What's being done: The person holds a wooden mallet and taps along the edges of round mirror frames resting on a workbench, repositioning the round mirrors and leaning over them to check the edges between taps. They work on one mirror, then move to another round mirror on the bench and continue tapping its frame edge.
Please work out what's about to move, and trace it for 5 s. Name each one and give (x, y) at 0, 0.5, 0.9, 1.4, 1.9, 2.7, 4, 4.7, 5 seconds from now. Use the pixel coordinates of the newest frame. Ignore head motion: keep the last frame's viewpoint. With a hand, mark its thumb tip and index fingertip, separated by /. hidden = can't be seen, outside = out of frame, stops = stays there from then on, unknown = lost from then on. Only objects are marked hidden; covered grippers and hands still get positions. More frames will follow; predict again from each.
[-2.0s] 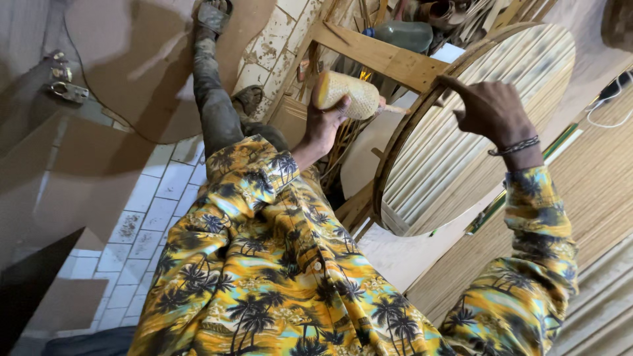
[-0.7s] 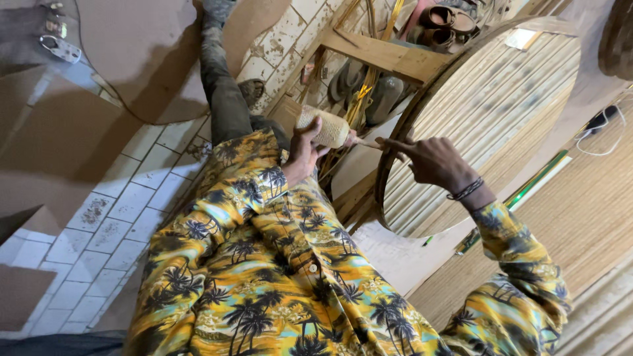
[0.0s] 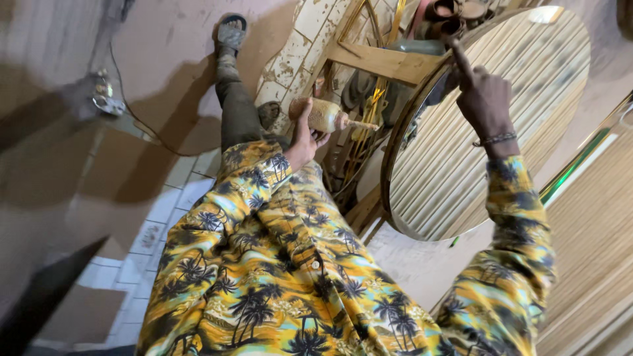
yellowish glue bottle with long nozzle: (323, 116) (341, 65) (352, 67) (365, 28) (359, 59) (400, 54) (358, 94) (355, 105) (355, 96)
round mirror with wooden frame: (488, 124) (488, 124) (488, 124) (484, 163) (450, 191) (461, 188) (468, 185) stops
left hand: (309, 98)/(313, 112) (337, 29)/(337, 59) (349, 34)/(349, 65) outside/(375, 31) (387, 24)/(365, 62) (405, 65)/(405, 35) (356, 88)/(356, 88) (354, 91)/(342, 97) (357, 77)/(348, 91)
right hand: (472, 79)/(458, 44) (427, 128)/(406, 117) (432, 115)/(421, 86) (384, 122)/(442, 114) (371, 149)/(422, 149) (415, 146)/(448, 122) (426, 155)/(424, 121) (421, 171)/(413, 134) (433, 145)/(438, 108)

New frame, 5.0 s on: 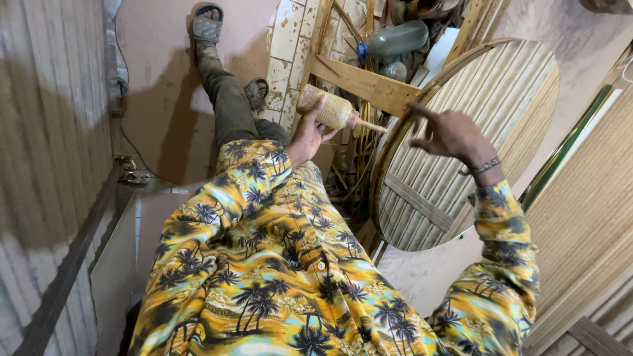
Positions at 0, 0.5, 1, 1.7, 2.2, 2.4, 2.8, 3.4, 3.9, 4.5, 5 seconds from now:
yellowish glue bottle with long nozzle: (329, 110) (330, 119) (320, 117) (303, 84) (419, 141) (490, 206) (471, 269) (469, 254) (490, 286) stops
round mirror with wooden frame: (467, 144) (467, 144) (467, 144) (467, 144) (467, 144) (467, 144) (467, 144) (456, 161) (444, 173) (443, 173) (403, 197)
left hand: (323, 101)/(323, 103) (324, 106)/(314, 112) (314, 108)/(305, 115) (278, 63)/(289, 77) (370, 102)/(385, 119) (431, 149)/(433, 166) (420, 159)/(417, 153) (489, 97)/(476, 105) (503, 97)/(490, 102) (493, 99)/(476, 98) (468, 113)/(451, 120)
right hand: (408, 149)/(406, 109) (405, 140)/(407, 97) (379, 105)/(395, 106) (405, 194)/(389, 165) (431, 181)/(485, 150) (426, 192)/(477, 180) (436, 245)/(446, 266) (420, 221)/(427, 238) (382, 203)/(396, 225) (401, 193)/(393, 186) (360, 257)/(359, 254)

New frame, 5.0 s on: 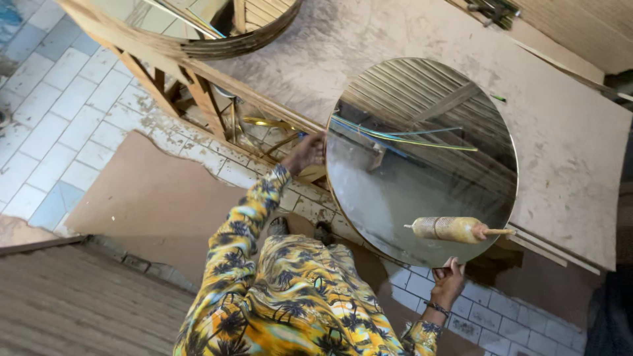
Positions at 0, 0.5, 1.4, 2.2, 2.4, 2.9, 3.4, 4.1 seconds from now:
yellowish glue bottle with long nozzle: (461, 229) (461, 229) (461, 229) (461, 229) (461, 229) (461, 229) (461, 229) (470, 152)
round mirror with wooden frame: (421, 162) (414, 172) (376, 148) (405, 134) (406, 136) (406, 137) (406, 134) (386, 135)
left hand: (331, 128)/(335, 141) (338, 139)/(342, 145) (313, 198)/(313, 196) (360, 225)/(337, 192) (357, 226)/(338, 194) (357, 224)/(339, 194) (359, 223)/(335, 198) (344, 214)/(324, 202)
right hand: (459, 253)/(458, 248) (456, 260)/(452, 260) (438, 241)/(446, 238) (484, 172)/(507, 161) (483, 174)/(510, 161) (486, 179)/(510, 164) (480, 177)/(511, 165) (466, 138)/(493, 117)

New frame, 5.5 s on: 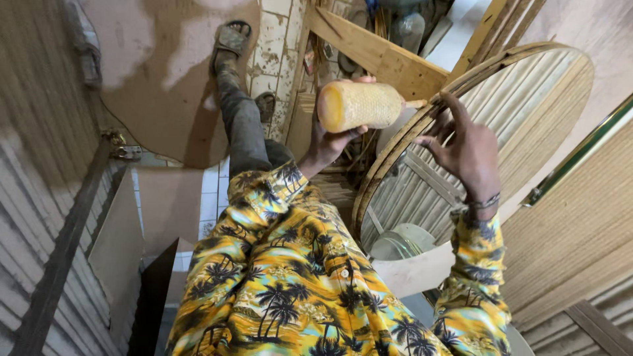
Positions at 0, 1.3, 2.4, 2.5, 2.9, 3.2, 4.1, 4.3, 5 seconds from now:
yellowish glue bottle with long nozzle: (361, 106) (324, 137) (307, 165) (310, 166) (311, 172) (295, 156) (373, 89) (390, 80) (350, 106)
left hand: (369, 128)/(354, 85) (321, 152)/(316, 122) (299, 171)/(301, 162) (300, 173)/(304, 164) (302, 180)/(309, 168) (282, 165)/(289, 150) (387, 122)/(361, 68) (400, 111)/(374, 59) (350, 128)/(346, 99)
right hand: (416, 144)/(447, 94) (425, 159)/(410, 116) (381, 200)/(359, 167) (383, 205)/(360, 172) (381, 216)/(359, 182) (378, 227)/(355, 201) (483, 97)/(479, 81) (459, 101)/(465, 67) (428, 129)/(419, 106)

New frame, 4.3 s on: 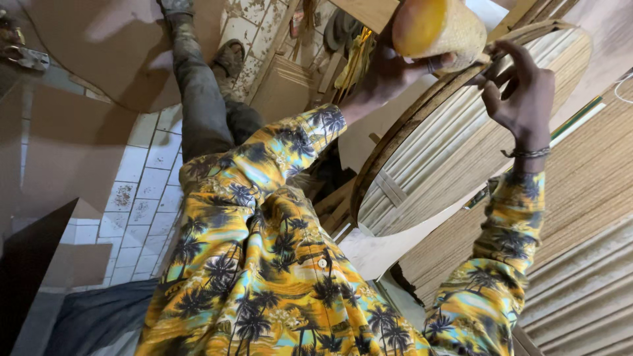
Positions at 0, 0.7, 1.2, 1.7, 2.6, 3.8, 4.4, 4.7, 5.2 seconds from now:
yellowish glue bottle with long nozzle: (440, 32) (383, 55) (338, 90) (314, 112) (313, 105) (304, 118) (301, 131) (279, 122) (253, 106)
left hand: (446, 67)/(429, 4) (383, 76)/(379, 46) (338, 101)/(336, 80) (311, 120)/(308, 103) (325, 147)/(303, 80) (302, 129)/(299, 111) (297, 137)/(299, 122) (271, 131)/(272, 112) (237, 109)/(254, 93)
right hand: (486, 80)/(503, 45) (459, 99)/(457, 71) (439, 115)/(430, 84) (409, 141)/(388, 117) (417, 116)/(407, 89) (412, 123)/(387, 108) (391, 156)/(366, 148) (378, 188)/(358, 179) (453, 68)/(447, 32)

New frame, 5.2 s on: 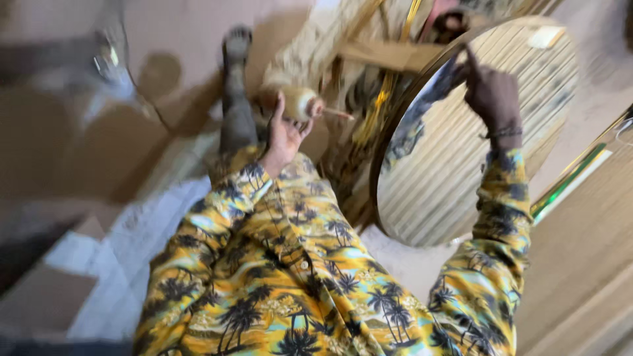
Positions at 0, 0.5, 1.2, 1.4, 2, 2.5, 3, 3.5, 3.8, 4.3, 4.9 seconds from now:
yellowish glue bottle with long nozzle: (293, 103) (297, 46) (305, 64) (305, 56) (339, 54) outside (455, 146) (448, 194) (478, 184) stops
round mirror with wooden frame: (477, 132) (477, 132) (477, 132) (477, 132) (477, 132) (477, 132) (477, 132) (477, 132) (477, 132) (457, 153) (458, 145)
small green strip piece: hidden hidden hidden hidden hidden (452, 251) (452, 251) (452, 251) (452, 251) (453, 251) (421, 266)
left hand: (281, 97)/(294, 100) (279, 31)/(303, 36) (289, 42)/(315, 41) (287, 35)/(310, 32) (315, 27)/(340, 39) outside/(356, 17) (400, 125)/(384, 157) (420, 11)/(412, 21) (385, 43)/(375, 51) (385, 48)/(370, 55) (382, 19)/(373, 22)
right hand: (473, 72)/(466, 39) (430, 70)/(425, 60) (379, 122)/(373, 115) (414, 123)/(382, 108) (476, 65)/(467, 25) (407, 153)/(386, 128) (394, 145)/(426, 165) (380, 170)/(395, 200) (384, 182)/(416, 231) (444, 250)/(455, 248) (413, 260)/(414, 257)

